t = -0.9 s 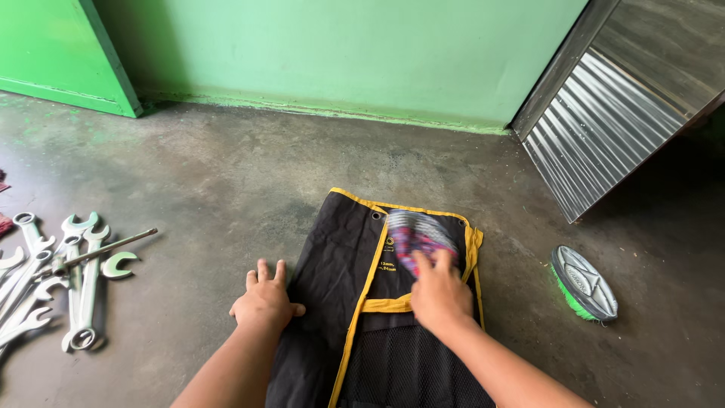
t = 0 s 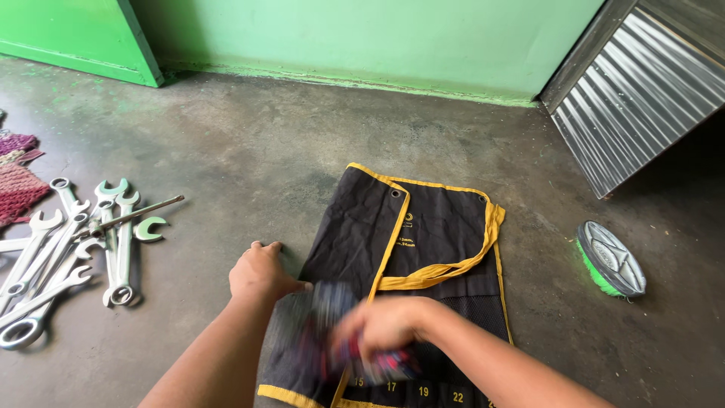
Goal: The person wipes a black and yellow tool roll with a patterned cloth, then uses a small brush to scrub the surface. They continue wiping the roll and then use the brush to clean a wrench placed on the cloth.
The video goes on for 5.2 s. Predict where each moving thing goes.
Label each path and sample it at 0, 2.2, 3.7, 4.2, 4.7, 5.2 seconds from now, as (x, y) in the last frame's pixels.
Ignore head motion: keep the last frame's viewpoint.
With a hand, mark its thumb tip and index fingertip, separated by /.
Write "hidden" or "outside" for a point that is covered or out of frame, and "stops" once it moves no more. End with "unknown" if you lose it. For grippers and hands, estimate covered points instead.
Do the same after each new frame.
black and yellow tool roll: (387, 283) (387, 283) (387, 283) (387, 283) (387, 283) (392, 241)
patterned cloth: (338, 338) (402, 360) (344, 322) (385, 263) (359, 273) (355, 310)
left hand: (311, 293)/(276, 246) (281, 266)/(278, 239) (317, 286)/(273, 249) (314, 262)/(280, 260) (331, 242)/(284, 247) (335, 241)/(288, 232)
right hand: (365, 361)/(331, 356) (406, 367)/(381, 371) (368, 348)/(335, 333) (393, 261)/(375, 236) (342, 289)/(348, 251) (356, 316)/(341, 313)

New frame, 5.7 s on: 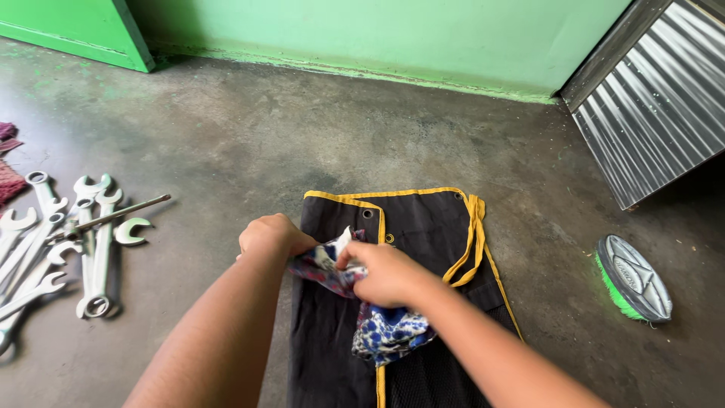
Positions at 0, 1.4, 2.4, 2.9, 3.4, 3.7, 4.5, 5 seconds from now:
black and yellow tool roll: (421, 315) (394, 285) (404, 295) stops
patterned cloth: (368, 300) (396, 372) (427, 394) (304, 393) (340, 377) outside (363, 388) (395, 288)
left hand: (325, 255)/(285, 240) (320, 246)/(277, 250) (307, 285)/(268, 264) (307, 286)/(268, 266) (308, 287)/(268, 268) (309, 286)/(269, 265) (309, 287)/(267, 269) (310, 289)/(273, 281)
right hand: (358, 297)/(340, 271) (392, 379)/(359, 371) (385, 397)/outside outside (349, 380)/(323, 364) outside (351, 385)/(327, 384) (388, 283)/(380, 253)

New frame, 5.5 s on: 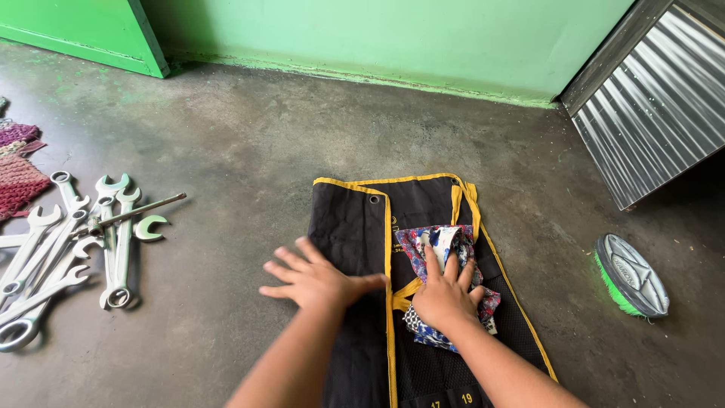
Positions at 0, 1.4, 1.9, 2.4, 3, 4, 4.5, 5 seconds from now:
black and yellow tool roll: (403, 290) (352, 272) (355, 258) (355, 258) (355, 258) (355, 258) (355, 258) (390, 225)
patterned cloth: (444, 278) (456, 277) (453, 278) (471, 274) (374, 284) (488, 269) (337, 243) (349, 228)
left hand: (384, 283)/(298, 241) (317, 261)/(319, 248) (244, 208)/(235, 193) (348, 273)/(302, 226) (298, 271)/(299, 226) (291, 275)/(298, 227) (306, 253)/(303, 241) (321, 243)/(314, 234)
right hand: (424, 287)/(432, 246) (443, 287)/(458, 252) (441, 289)/(456, 253) (464, 280)/(475, 248) (385, 284)/(362, 264) (494, 275)/(490, 244) (306, 279)/(314, 243) (357, 253)/(353, 228)

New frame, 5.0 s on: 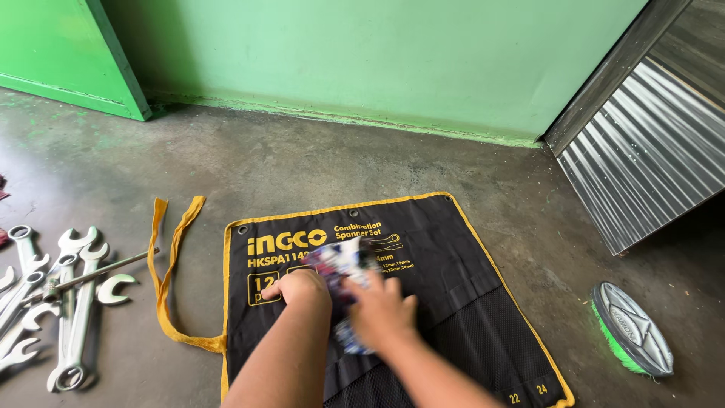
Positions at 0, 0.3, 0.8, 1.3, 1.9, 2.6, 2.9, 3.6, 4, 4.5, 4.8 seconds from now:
black and yellow tool roll: (397, 304) (371, 311) (364, 353) (373, 338) stops
patterned cloth: (346, 286) (490, 270) (465, 247) (301, 281) (551, 261) (520, 296) (485, 260) (462, 246) (504, 245) (386, 333) (544, 314)
left hand: (314, 297)/(306, 285) (307, 303)/(299, 287) (274, 372)/(274, 322) (282, 333)/(273, 281) (291, 335)/(286, 264) (365, 349)/(333, 272) (350, 321)/(339, 267) (359, 316)/(366, 279) (340, 313)/(359, 257) (345, 344)/(306, 310) (348, 393)/(311, 318)
right hand: (354, 314)/(349, 285) (496, 263)/(520, 256) (460, 262)/(462, 233) (313, 319)/(301, 273) (528, 266)/(544, 257) (518, 309)/(510, 293) (488, 292)/(482, 257) (469, 257)/(466, 248) (507, 267)/(506, 238) (407, 371)/(392, 327) (544, 338)/(550, 301)

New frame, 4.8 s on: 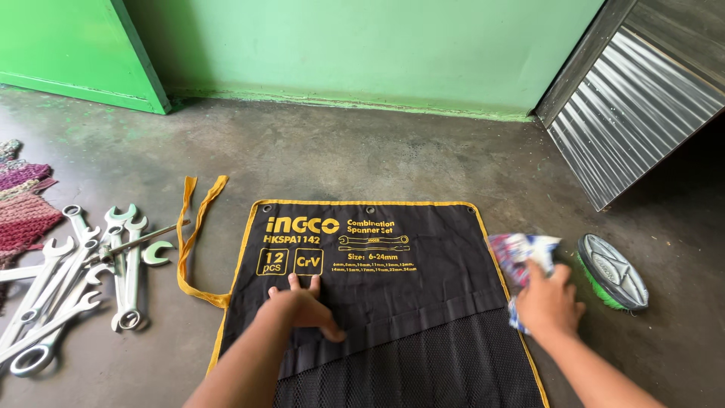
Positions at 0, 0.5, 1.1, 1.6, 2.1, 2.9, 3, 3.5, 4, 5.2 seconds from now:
patterned cloth: (523, 270) (365, 276) (407, 253) (407, 253) (408, 254) (383, 241) (340, 248) (506, 252) (461, 252) (530, 254)
left hand: (344, 338)/(312, 280) (343, 334)/(312, 263) (342, 313)/(317, 251) (360, 338)/(321, 261) (360, 338)/(298, 267) (358, 339)/(298, 266) (352, 333)/(301, 270) (358, 340)/(299, 263) (356, 337)/(298, 263) (356, 317)/(362, 274)
right hand: (523, 291)/(529, 258) (375, 301)/(379, 263) (415, 280)/(426, 248) (414, 277)/(428, 246) (415, 279)/(429, 246) (390, 267)/(397, 230) (358, 277)/(347, 245) (479, 260)/(502, 239) (472, 256)/(513, 245) (513, 276)/(527, 256)

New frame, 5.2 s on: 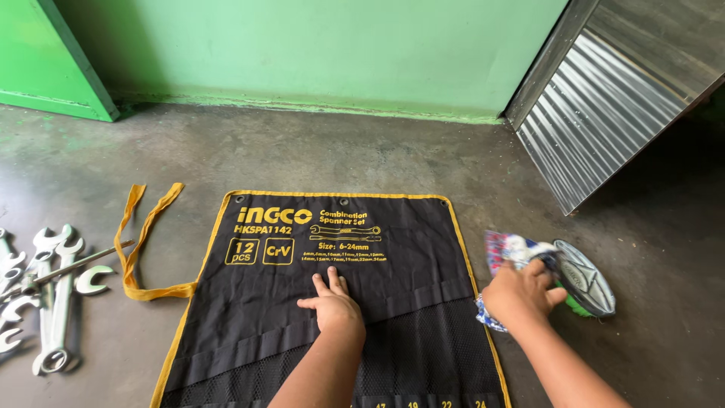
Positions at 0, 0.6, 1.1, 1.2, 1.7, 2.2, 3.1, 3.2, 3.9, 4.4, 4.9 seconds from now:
patterned cloth: (512, 267) (484, 291) (499, 302) (500, 302) (515, 316) stops
grey scrub brush with green bristles: (582, 279) (582, 279) (582, 279) (582, 279) (578, 273) (586, 304) (611, 254) (605, 253) (510, 290) (515, 300) (518, 298)
left hand: (336, 338)/(342, 291) (339, 325)/(342, 276) (325, 333)/(339, 279) (327, 334)/(339, 279) (346, 334)/(335, 299) (343, 342)/(338, 285) (348, 364)/(343, 287) stops
right hand: (496, 288)/(510, 267) (494, 310)/(491, 301) (503, 322)/(508, 285) (501, 319)/(511, 288) (535, 282)/(569, 267) (555, 309)/(591, 296) (565, 269)/(634, 254) (549, 275)/(613, 254) (485, 299)/(513, 272) (492, 317)/(521, 284) (497, 308)/(531, 274)

